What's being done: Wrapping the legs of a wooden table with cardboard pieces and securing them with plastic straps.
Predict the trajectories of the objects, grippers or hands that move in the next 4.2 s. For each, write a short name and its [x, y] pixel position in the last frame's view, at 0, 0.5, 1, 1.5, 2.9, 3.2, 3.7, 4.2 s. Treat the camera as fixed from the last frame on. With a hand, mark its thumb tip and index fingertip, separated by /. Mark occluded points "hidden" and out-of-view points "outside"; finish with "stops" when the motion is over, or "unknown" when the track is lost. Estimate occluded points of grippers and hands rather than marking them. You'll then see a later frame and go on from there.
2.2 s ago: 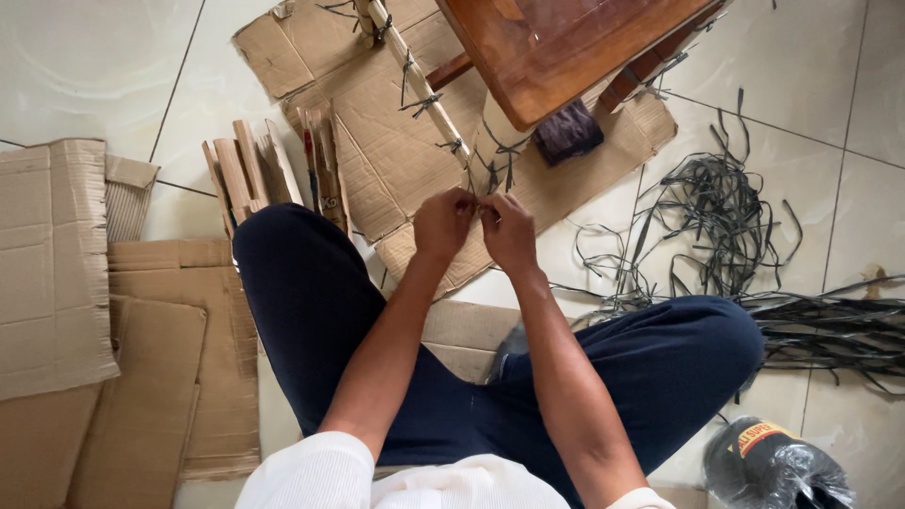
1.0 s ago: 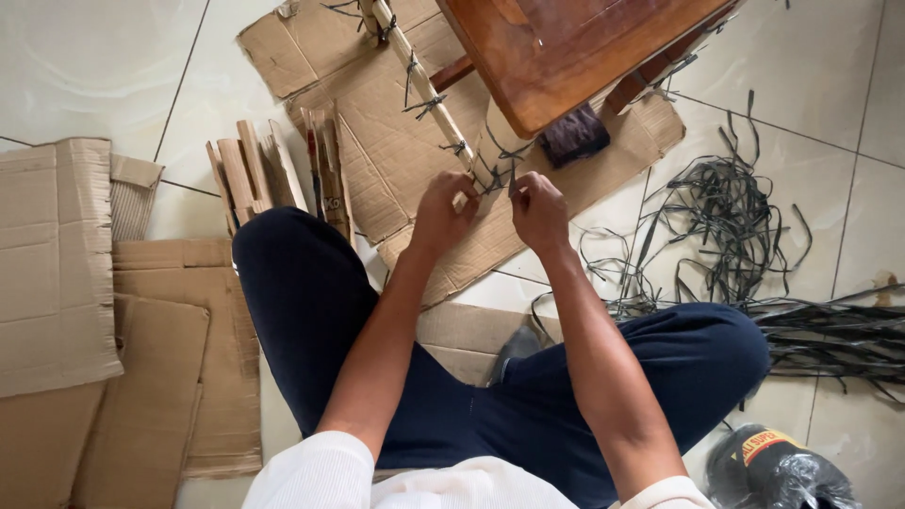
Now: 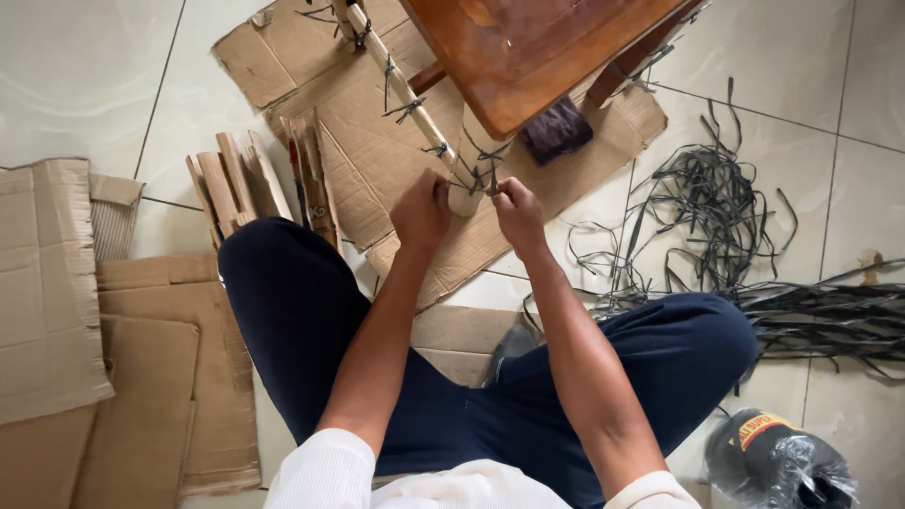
left hand: [446, 182]/[441, 185] [460, 212]/[458, 210] [462, 200]/[463, 201] [464, 194]/[465, 196] [458, 195]/[459, 197] [463, 196]/[467, 197] [457, 183]/[460, 187] [458, 178]/[462, 180]
right hand: [498, 192]/[494, 191] [484, 206]/[476, 197] [478, 205]/[477, 196] [471, 210]/[474, 201] [470, 208]/[472, 200] [470, 210]/[471, 202] [481, 205]/[487, 206] [477, 210]/[478, 214]

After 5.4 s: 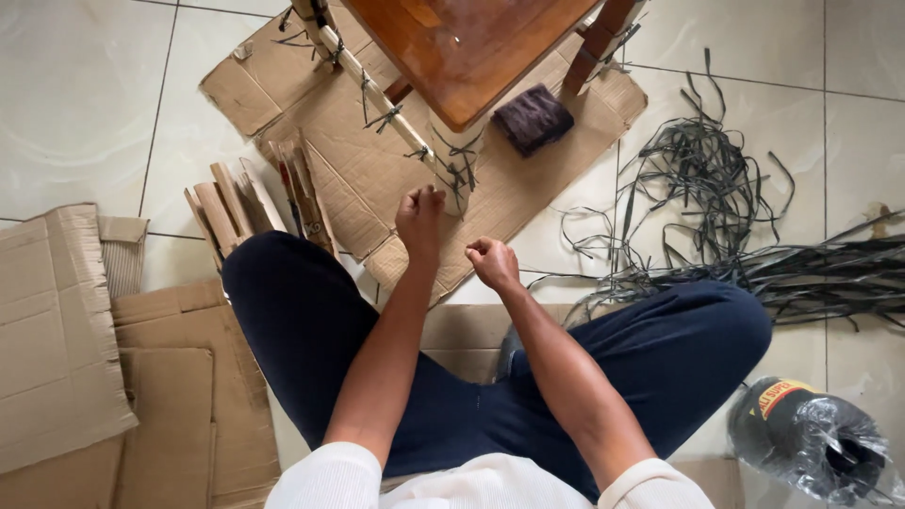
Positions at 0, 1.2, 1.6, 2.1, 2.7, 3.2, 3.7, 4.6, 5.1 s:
short black plastic strap: hidden hidden [571, 245] [547, 244] [475, 256] [492, 243] [506, 216] [457, 191] [412, 180]
left hand: [426, 186]/[433, 193] [501, 251]/[495, 247] [501, 251]/[495, 248] [501, 244]/[494, 246] [481, 226]/[488, 236] [493, 253]/[492, 255] [419, 181]/[413, 177] [410, 172]/[410, 160] [397, 182]/[395, 183]
right hand: [467, 250]/[470, 247] [507, 250]/[508, 247] [553, 250]/[557, 243] [524, 244]/[530, 241] [483, 273]/[481, 276] [500, 222]/[494, 226] [512, 175]/[511, 182] [483, 188]/[486, 174] [468, 171]/[468, 176]

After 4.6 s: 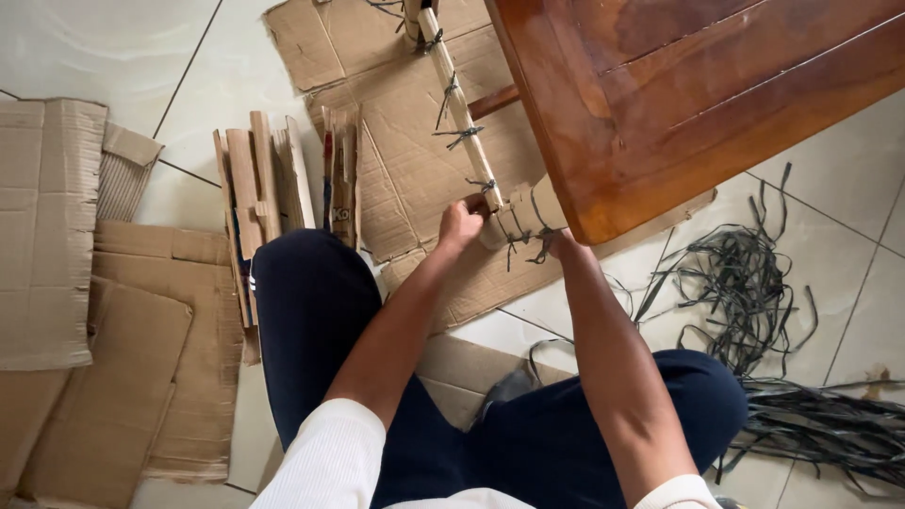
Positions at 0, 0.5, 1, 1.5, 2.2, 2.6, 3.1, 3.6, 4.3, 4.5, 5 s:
short black plastic strap: [516, 233] [489, 218] [488, 228] [494, 235] [499, 250] [498, 249] [506, 248] [512, 241] [511, 245] [510, 242] [509, 236]
left hand: [486, 206]/[488, 194] [481, 220]/[477, 220] [485, 226]/[479, 223] [491, 235]/[486, 230] [498, 238]/[497, 244] [496, 240]/[496, 241] [504, 249]/[502, 248] [500, 255]/[499, 253] [500, 242]/[496, 238] [500, 233]/[496, 233] [501, 229]/[504, 229]
right hand: [537, 234]/[544, 221] [542, 224]/[539, 228] [527, 242]/[525, 245] [525, 251]/[528, 252] [502, 261]/[505, 260] [498, 266]/[500, 257] [517, 239]/[510, 244] [516, 243]/[516, 242] stops

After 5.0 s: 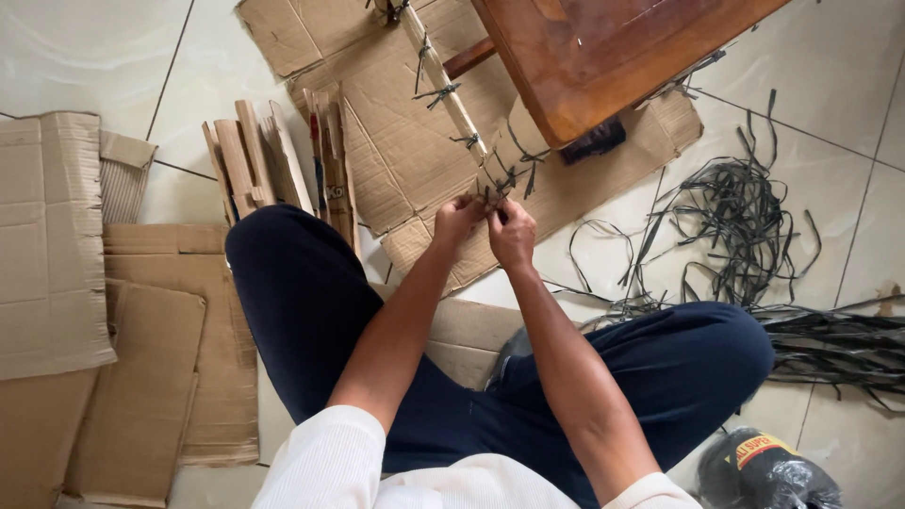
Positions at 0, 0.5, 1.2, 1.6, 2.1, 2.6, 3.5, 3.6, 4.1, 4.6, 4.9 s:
left hand: [480, 198]/[484, 198] [485, 201]/[482, 202] [478, 206]/[478, 202] [472, 192]/[467, 193] [470, 184]/[467, 183] [474, 201]/[480, 197] [480, 214]/[477, 214] [479, 212]/[476, 212] [474, 187]/[477, 199] stops

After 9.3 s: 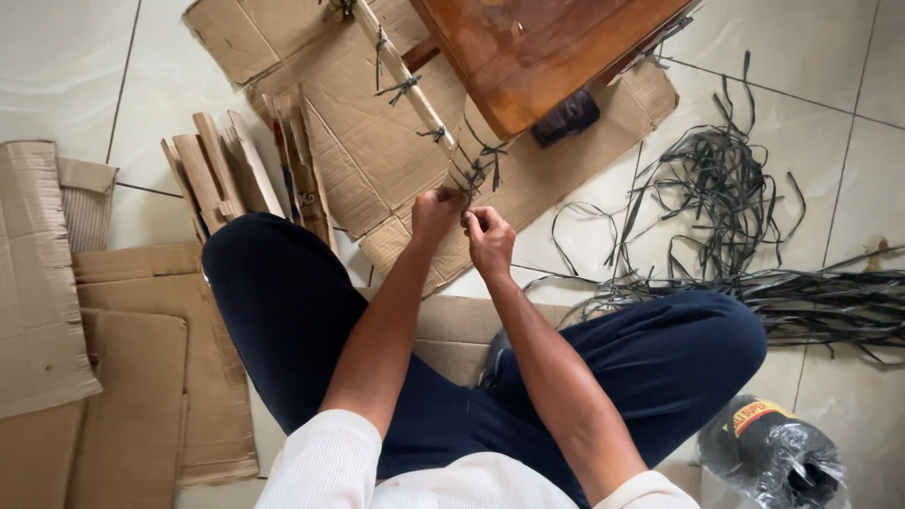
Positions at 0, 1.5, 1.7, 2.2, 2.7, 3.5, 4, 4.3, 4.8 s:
short black plastic strap: hidden hidden hidden hidden [671, 221] [637, 193] [529, 213] [515, 217] [535, 199]
left hand: [462, 196]/[461, 198] [497, 232]/[495, 228] [510, 255]/[509, 249] [519, 265]/[519, 251] [516, 280]/[518, 248] [525, 277]/[523, 252] [531, 211]/[533, 214] [512, 213]/[511, 218] [458, 202]/[458, 209]
right hand: [468, 212]/[468, 212] [513, 259]/[515, 258] [527, 258]/[529, 257] [552, 245]/[558, 245] [643, 221]/[658, 221] [625, 213]/[626, 205] [542, 224]/[533, 230] [536, 226]/[538, 236] [569, 210]/[569, 218]

